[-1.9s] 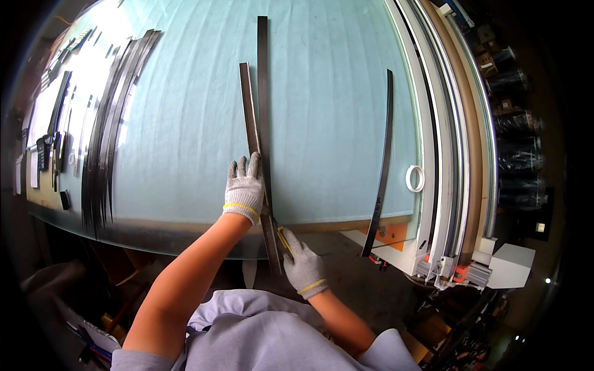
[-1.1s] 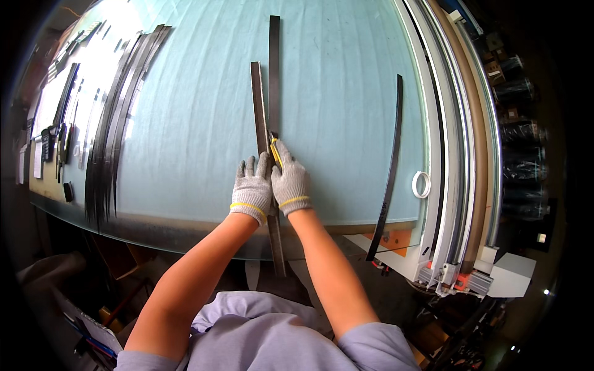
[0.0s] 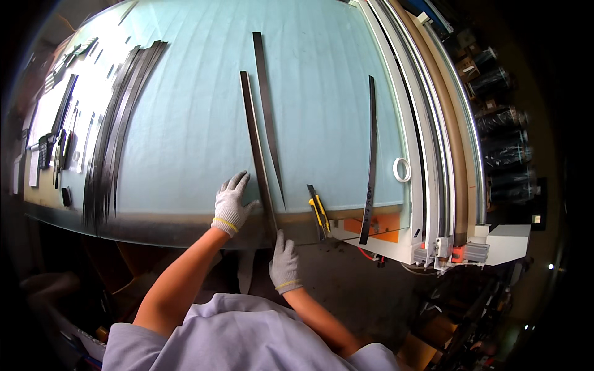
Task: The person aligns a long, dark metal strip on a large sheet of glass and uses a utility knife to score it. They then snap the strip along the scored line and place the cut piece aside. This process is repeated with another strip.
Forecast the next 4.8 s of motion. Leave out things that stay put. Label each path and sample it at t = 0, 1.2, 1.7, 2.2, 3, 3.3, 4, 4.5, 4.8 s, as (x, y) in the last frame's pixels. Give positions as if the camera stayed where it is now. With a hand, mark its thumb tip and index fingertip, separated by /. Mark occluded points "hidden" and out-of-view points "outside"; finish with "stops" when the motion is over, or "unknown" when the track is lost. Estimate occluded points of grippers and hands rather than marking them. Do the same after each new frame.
yellow utility knife: (318, 211) (318, 211) (291, 192) (292, 188) (310, 197) stops
tapered dark strip: (268, 116) (268, 116) (268, 116) (252, 97) hidden hidden hidden hidden hidden
bundle of long dark strips: (373, 160) (373, 160) (373, 160) (373, 160) (367, 166) (360, 176) (331, 128) (300, 179) (293, 184)
left hand: (256, 202)/(247, 174) (104, 257)/(101, 257) (237, 188)/(238, 183) (244, 142)/(245, 146) (137, 158)/(131, 148) (257, 219)/(259, 209) (305, 237)/(305, 232) (312, 216)/(321, 213) (285, 182)/(302, 174)
right hand: (270, 257)/(280, 233) (272, 236)/(288, 216) (297, 207)/(305, 189) (291, 206)/(302, 189) (355, 231)/(352, 235) (351, 248)/(348, 251) (356, 232)/(354, 234) (335, 261)/(333, 260) (340, 267)/(337, 262)

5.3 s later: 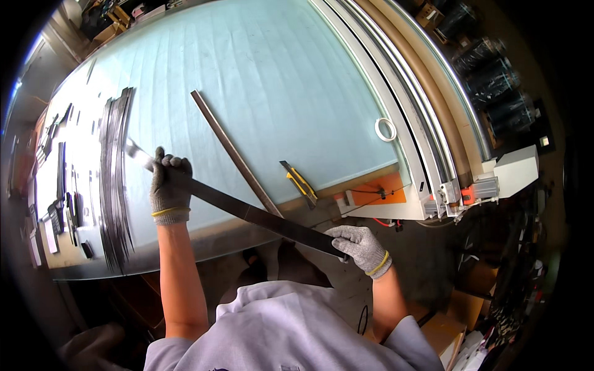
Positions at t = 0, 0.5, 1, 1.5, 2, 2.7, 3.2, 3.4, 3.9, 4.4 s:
bundle of long dark strips: (227, 204) (224, 225) (216, 237) (206, 233) (200, 232) (205, 233) (209, 222) (211, 222) (200, 229) (200, 229)
black marker pen: hidden hidden hidden hidden hidden hidden (68, 240) (68, 240) (77, 248) (82, 237)
left hand: (152, 163)/(161, 147) (126, 198)/(139, 192) (109, 224)/(122, 221) (111, 233)/(120, 223) (119, 249)/(121, 240) (140, 250)/(145, 244) (106, 259)/(109, 256) (82, 249)/(81, 250) (88, 257)/(88, 258) (86, 239)/(91, 251)
right hand: (334, 241)/(324, 237) (322, 236)/(314, 235) (313, 229)/(307, 229) (307, 216)/(304, 215) (286, 206)/(285, 204) (291, 212)/(288, 213) (286, 202)/(286, 199) (281, 200)/(282, 190) (188, 260)/(192, 260) (227, 264)/(230, 264)

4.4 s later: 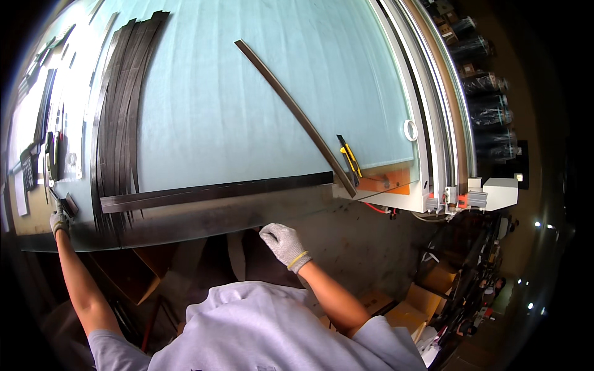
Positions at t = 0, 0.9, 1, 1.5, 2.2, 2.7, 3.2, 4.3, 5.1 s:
black marker pen: (56, 198) (41, 208) (41, 191) (276, 226) (316, 209) (275, 195) (275, 196) (229, 253) (38, 199)
left hand: (58, 199)/(63, 214) (54, 215)/(54, 218) (60, 203)/(63, 204) (260, 245)/(255, 247) (223, 224)/(224, 200) (226, 218)/(225, 193) (226, 218)/(225, 192) (231, 258)/(222, 253) (52, 201)/(48, 205)
right hand: (261, 234)/(262, 233) (240, 239)/(241, 236) (240, 237)/(240, 236) (262, 237)/(257, 229) (299, 207)/(300, 201) (263, 192)/(265, 187) (262, 194)/(265, 189) (247, 238)/(240, 241) (252, 208)/(247, 208)

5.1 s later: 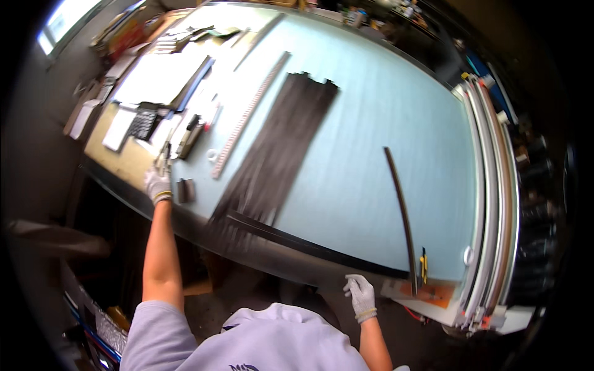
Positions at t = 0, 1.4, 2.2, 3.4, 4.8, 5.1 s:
bundle of long dark strips: (314, 249) (331, 246) (338, 183) (298, 235) (302, 248) (349, 255)
left hand: (166, 166)/(157, 165) (334, 237)/(344, 246) (445, 281)/(439, 279) (272, 226)/(294, 225) (224, 207)/(230, 202) (412, 287)/(418, 276)
right hand: (351, 279)/(347, 277) (392, 306)/(394, 287) (376, 290)/(384, 278) (386, 294)/(394, 284) (397, 290)/(405, 279) (425, 303)/(433, 295)

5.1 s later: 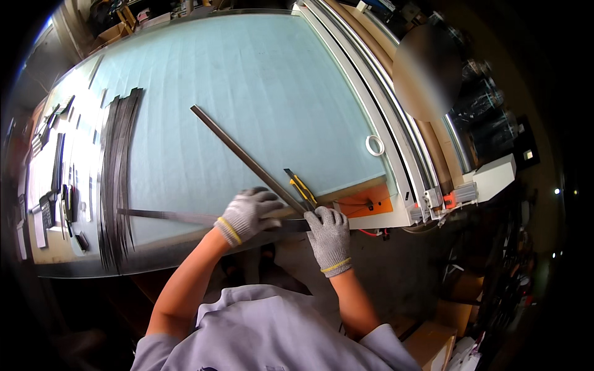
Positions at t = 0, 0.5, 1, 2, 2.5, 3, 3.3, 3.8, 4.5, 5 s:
bundle of long dark strips: (212, 220) (257, 213) (251, 219) (249, 228) (247, 229) (247, 231) (233, 226) (79, 165) (102, 174) (203, 203)
left hand: (271, 220)/(274, 203) (312, 224)/(317, 214) (308, 230)/(313, 219) (302, 236)/(312, 221) (303, 235)/(310, 220) (300, 236)/(308, 222) (287, 220)/(294, 213) (37, 87)/(70, 81) unknown
right hand: (310, 228)/(310, 214) (340, 221)/(361, 201) (345, 221)/(356, 211) (324, 228)/(364, 205) (324, 225)/(360, 201) (324, 228)/(358, 202) (328, 211)/(346, 191) (301, 191)/(314, 179) (191, 197)/(206, 187) (294, 268)/(302, 264)

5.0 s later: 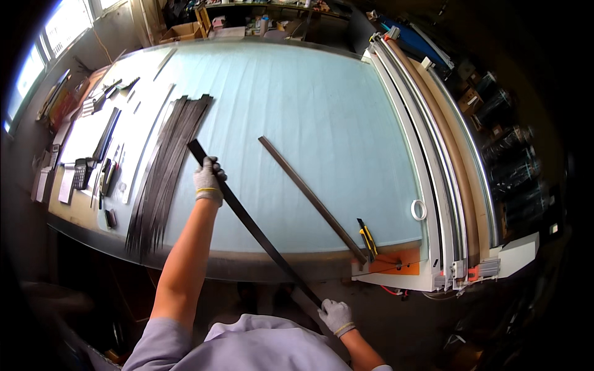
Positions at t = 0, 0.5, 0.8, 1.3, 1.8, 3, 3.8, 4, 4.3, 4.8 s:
metal straightedge: (314, 199) (314, 199) (314, 199) (314, 199) (314, 199) (316, 225) (268, 247) (260, 232) (251, 222) (248, 217)
bundle of long dark strips: (253, 229) (257, 209) (250, 182) (249, 168) (248, 167) (248, 175) stops
left hand: (207, 153)/(214, 158) (235, 138)/(223, 137) (234, 173)/(231, 165) (251, 191)/(251, 168) (248, 179)/(247, 159) (246, 180)/(244, 158) (246, 178)/(246, 155) stops
right hand: (317, 309)/(325, 307) (289, 299)/(296, 297) (271, 261)/(276, 259) (257, 241)/(262, 240) (257, 241)/(261, 241) (333, 296)/(346, 284) (312, 319)/(323, 311) (290, 301)/(300, 286) (277, 299)/(289, 282) (269, 291)/(278, 277)

